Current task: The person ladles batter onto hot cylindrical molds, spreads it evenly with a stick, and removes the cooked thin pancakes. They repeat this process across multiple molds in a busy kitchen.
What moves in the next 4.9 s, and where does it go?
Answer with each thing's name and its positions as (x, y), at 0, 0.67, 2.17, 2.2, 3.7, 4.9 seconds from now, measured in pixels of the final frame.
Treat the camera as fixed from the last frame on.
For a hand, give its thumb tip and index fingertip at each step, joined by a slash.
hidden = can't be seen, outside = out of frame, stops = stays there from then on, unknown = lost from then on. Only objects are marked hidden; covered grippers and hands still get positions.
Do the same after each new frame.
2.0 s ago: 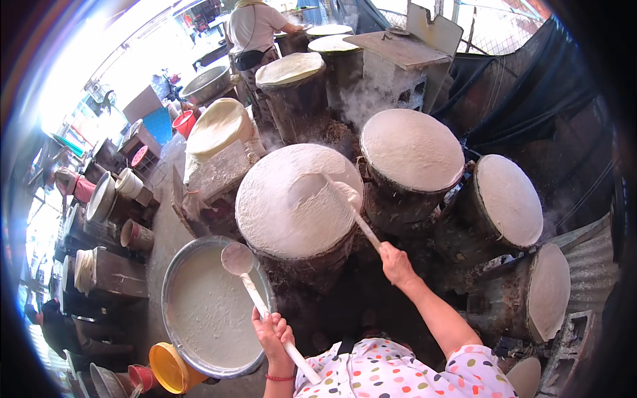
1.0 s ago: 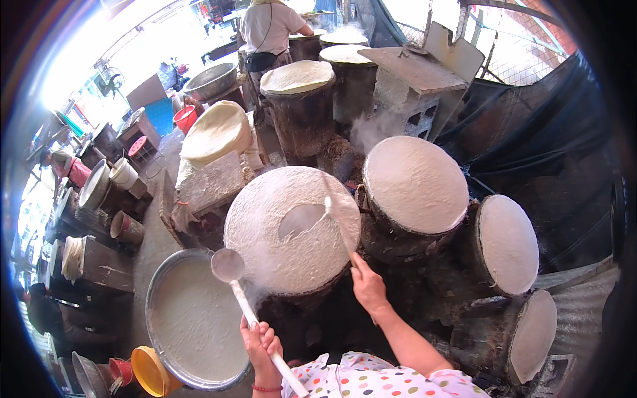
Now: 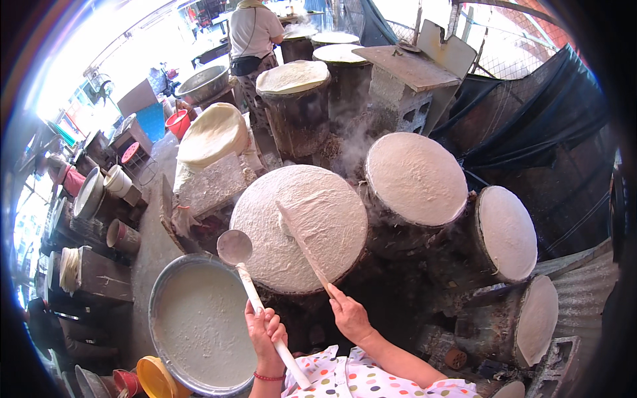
metal ladle with white handle: (257, 302) (259, 285) (311, 267) (315, 271) (527, 290) (522, 388)
flat wooden spreading stick: (309, 256) (345, 233) (309, 291) (318, 283) (547, 367) outside
thin round pancake: (538, 319) (538, 319) (538, 319) (538, 319) (556, 338) hidden
left hand: (258, 310)/(253, 298) (265, 288)/(254, 276) (300, 282)/(305, 291) (305, 283)/(309, 291) (520, 292)/(516, 298) (517, 383)/(512, 385)
right hand: (336, 296)/(336, 280) (362, 267)/(359, 256) (313, 318)/(312, 304) (322, 315)/(323, 300) (534, 362)/(528, 363) outside

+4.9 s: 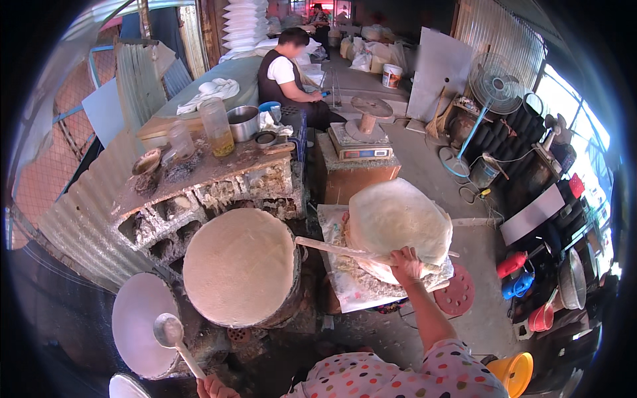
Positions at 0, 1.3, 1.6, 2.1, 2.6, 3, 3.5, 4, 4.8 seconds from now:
metal ladle with white handle: (189, 360) outside outside outside (191, 385) (201, 358) (208, 352) (219, 351) outside
flat wooden spreading stick: (358, 255) (267, 317) (273, 313) (162, 148) (415, 91) (469, 224) (471, 223) (443, 226) outside
thin round pancake: (399, 223) (382, 233) (382, 233) (382, 233) (382, 233) hidden hidden hidden hidden
thin round pancake: (239, 267) (233, 269) (234, 269) (207, 190) (347, 190) (402, 231) (404, 229) (384, 228) (384, 228)
left hand: (197, 381)/(205, 393) outside outside outside outside (205, 378)/(213, 386) (212, 371)/(220, 380) (226, 370)/(235, 376) outside
right hand: (397, 259)/(395, 255) (286, 272)/(282, 272) (285, 275)/(284, 276) (230, 159)/(236, 148) (410, 146)/(411, 148) (442, 248)/(442, 255) (456, 245)/(457, 247) (436, 239)/(435, 242) outside

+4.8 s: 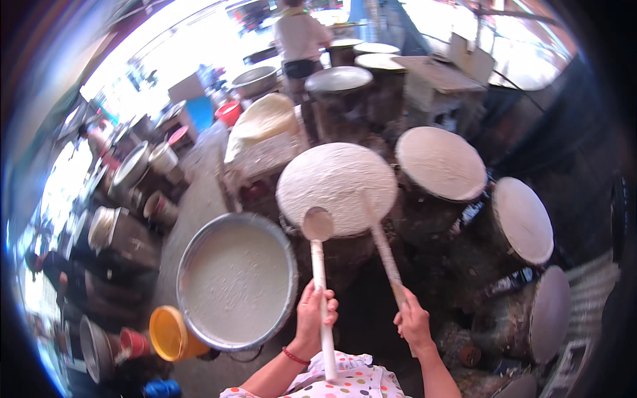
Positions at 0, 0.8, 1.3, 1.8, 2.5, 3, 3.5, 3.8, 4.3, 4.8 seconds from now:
metal ladle with white handle: (320, 286) (261, 335) (215, 305) (167, 283) (449, 250) (570, 313) (544, 332) (552, 313) (567, 290) (558, 289)
flat wooden spreading stick: (386, 257) (280, 310) (260, 292) (200, 245) (456, 284) (531, 355) (535, 360) (538, 357) (532, 348) (542, 348)
left hand: (318, 290)/(320, 282) (261, 333)/(260, 329) (209, 308)/(214, 313) (162, 288)/(169, 283) (430, 248)/(453, 254) (571, 305)/(574, 319) (544, 333)/(549, 330) (546, 313)/(556, 312) (562, 292)/(567, 286) (557, 292)/(557, 291)
right hand: (404, 307)/(401, 292) (307, 311)/(298, 310) (283, 300)/(275, 298) (253, 271)/(241, 259) (448, 334)/(460, 325) (491, 386)/(503, 386) (510, 370)/(517, 372) (516, 361)/(523, 365) (521, 345)/(523, 348) (529, 348)/(532, 350)

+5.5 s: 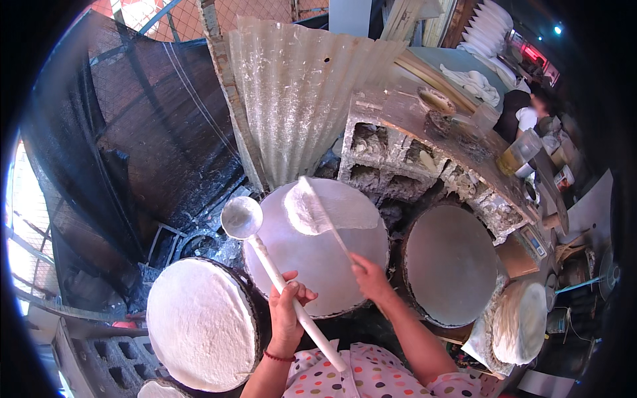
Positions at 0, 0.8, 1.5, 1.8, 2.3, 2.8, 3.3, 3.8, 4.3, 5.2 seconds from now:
metal ladle with white handle: (276, 277) (257, 305) (272, 336) (289, 348) (297, 353) (301, 358) (311, 369) (287, 381) outside outside
flat wooden spreading stick: (334, 231) (339, 214) (307, 263) (305, 222) (300, 245) (315, 272) (334, 282) (323, 282) (295, 323) (346, 316)
left hand: (294, 283)/(294, 273) (274, 309)/(273, 290) (292, 337)/(285, 318) (308, 346)/(298, 330) (315, 352)/(304, 336) (320, 353)/(309, 339) (329, 363)/(318, 349) (306, 381)/(299, 365) outside/(260, 394) outside/(286, 392)
right hand: (355, 268)/(353, 254) (359, 250)/(357, 238) (352, 269)/(345, 259) (339, 238)/(331, 231) (344, 254)/(335, 247) (359, 266)/(347, 259) (382, 277)/(371, 270) (362, 322)/(356, 308) (300, 341)/(295, 340) (347, 341)/(340, 339)

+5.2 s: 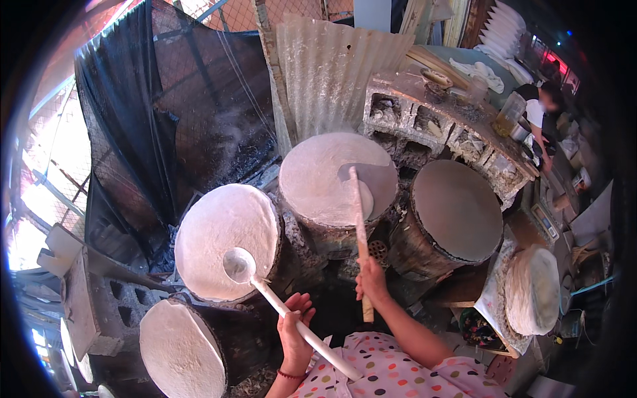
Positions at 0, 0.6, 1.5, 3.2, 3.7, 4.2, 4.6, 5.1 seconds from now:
metal ladle with white handle: (283, 310) (304, 301) (305, 301) (324, 205) (345, 217) (304, 286) (245, 361) (241, 386)
flat wooden spreading stick: (361, 239) (361, 235) (384, 156) (368, 204) (355, 183) (307, 264) (258, 281) (270, 283)
left hand: (296, 312)/(297, 295) (316, 302)/(317, 287) (316, 297)/(313, 285) (333, 211)/(322, 202) (343, 212)/(347, 210) (304, 283)/(296, 268) (245, 360)/(236, 346) (241, 379)/(234, 374)
right hand: (362, 264)/(355, 264) (387, 262)/(388, 264) (395, 181)/(395, 179) (397, 227)/(390, 216) (382, 231)/(378, 219) (333, 286)/(328, 272) (295, 310)/(287, 296) (296, 306)/(289, 294)

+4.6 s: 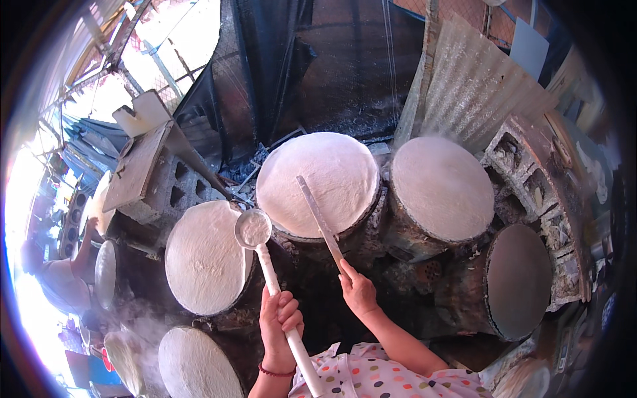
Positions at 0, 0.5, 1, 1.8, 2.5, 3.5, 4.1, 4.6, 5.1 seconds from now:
metal ladle with white handle: (275, 294) (252, 313) (238, 346) outside outside outside outside outside outside
flat wooden spreading stick: (326, 232) (336, 240) (289, 267) outside outside outside outside outside outside
left hand: (275, 292)/(275, 276) (257, 308)/(254, 299) (244, 346)/(239, 341) outside outside outside outside outside outside
right hand: (341, 276)/(343, 259) (345, 273)/(345, 260) (317, 298)/(313, 290) outside (375, 340)/(370, 334) (372, 337)/(373, 337) (327, 357)/(323, 355) outside outside

